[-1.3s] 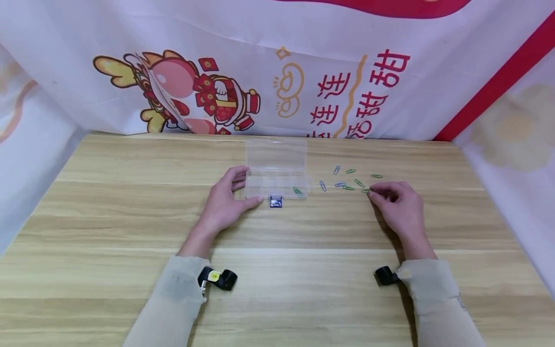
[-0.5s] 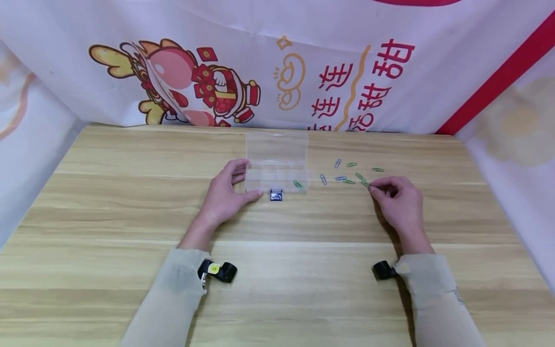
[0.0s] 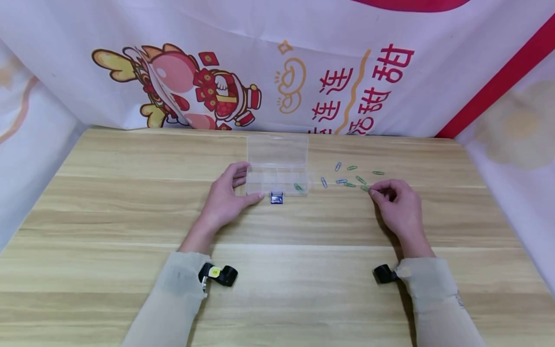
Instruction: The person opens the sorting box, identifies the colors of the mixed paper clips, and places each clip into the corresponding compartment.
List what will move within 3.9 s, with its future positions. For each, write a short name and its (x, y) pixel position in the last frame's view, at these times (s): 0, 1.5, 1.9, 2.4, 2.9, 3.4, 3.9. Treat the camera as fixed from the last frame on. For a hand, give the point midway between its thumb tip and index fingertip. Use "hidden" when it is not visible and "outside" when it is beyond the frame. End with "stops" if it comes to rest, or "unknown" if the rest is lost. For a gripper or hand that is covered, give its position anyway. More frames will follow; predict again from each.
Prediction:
green paper clip: (366, 188) (305, 183) (304, 184) (299, 186) (299, 186) hidden hidden
right hand: (368, 188) (308, 183) (307, 183) (306, 182) (307, 183) (343, 173) (365, 173)

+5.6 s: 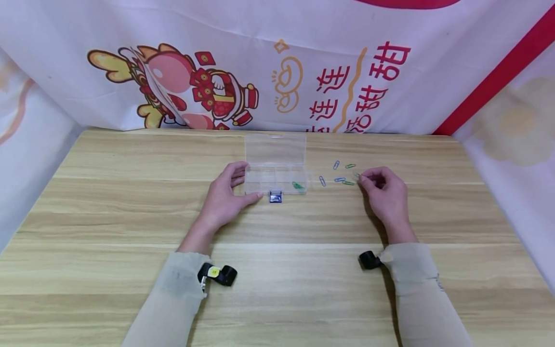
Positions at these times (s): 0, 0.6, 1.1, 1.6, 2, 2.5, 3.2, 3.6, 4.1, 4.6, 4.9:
green paper clip: (357, 175) (357, 171) (310, 178) (302, 180) (302, 180) (300, 183) hidden hidden hidden hidden hidden
right hand: (359, 174) (357, 171) (312, 178) (302, 180) (303, 180) (304, 180) (345, 168) (385, 165) (377, 167) (376, 171) (375, 173)

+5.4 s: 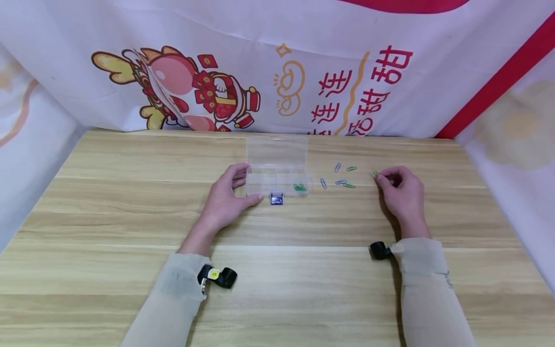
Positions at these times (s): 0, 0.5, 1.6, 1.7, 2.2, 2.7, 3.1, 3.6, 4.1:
green paper clip: (375, 173) (379, 165) (306, 180) (305, 179) (304, 179) (300, 184) hidden hidden hidden
right hand: (376, 174) (378, 164) (306, 181) (306, 181) (305, 180) (304, 180) (318, 175) (338, 172) (325, 181)

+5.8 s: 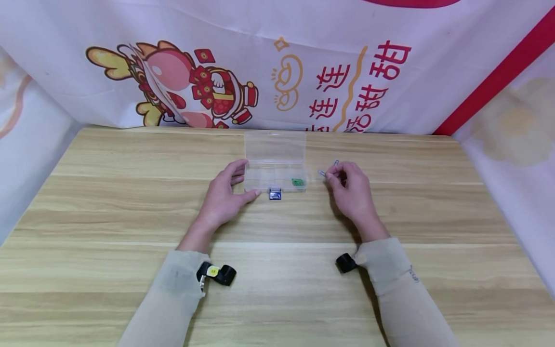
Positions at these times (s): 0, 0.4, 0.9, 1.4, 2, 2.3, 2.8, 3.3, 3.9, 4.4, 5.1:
blue paper clip: (323, 173) (319, 171) (311, 168) (297, 176) stops
blue paper clip: (338, 178) (338, 178) (338, 178) (338, 178) (338, 178) (338, 178) (338, 178) (338, 179) (338, 176) (339, 175) (339, 165)
right hand: (324, 173) (322, 170) (312, 166) (301, 168) (306, 168) (326, 169) (346, 172) (337, 176) (339, 176) (339, 174) (337, 164)

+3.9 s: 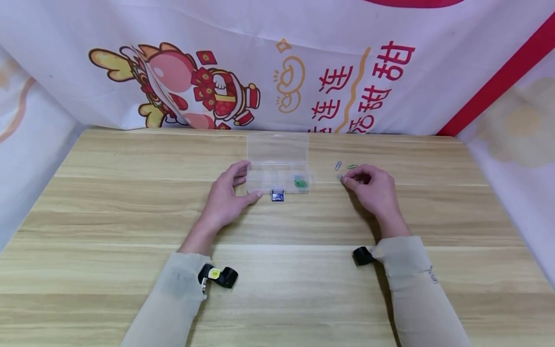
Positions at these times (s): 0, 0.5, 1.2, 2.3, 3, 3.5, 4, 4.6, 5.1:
blue paper clip: (341, 177) (341, 177) (342, 167) (301, 178) (301, 178) hidden hidden hidden hidden
right hand: (341, 177) (342, 176) (339, 166) (305, 171) (321, 169) (352, 168) (348, 177) (348, 185) (344, 181)

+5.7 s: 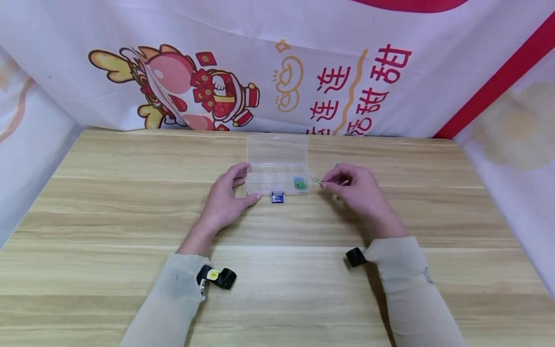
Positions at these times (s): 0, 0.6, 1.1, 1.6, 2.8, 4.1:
green paper clip: (317, 181) (302, 182) (301, 185) hidden hidden hidden
right hand: (319, 184) (304, 183) (304, 184) (321, 177) (346, 166) (347, 169)

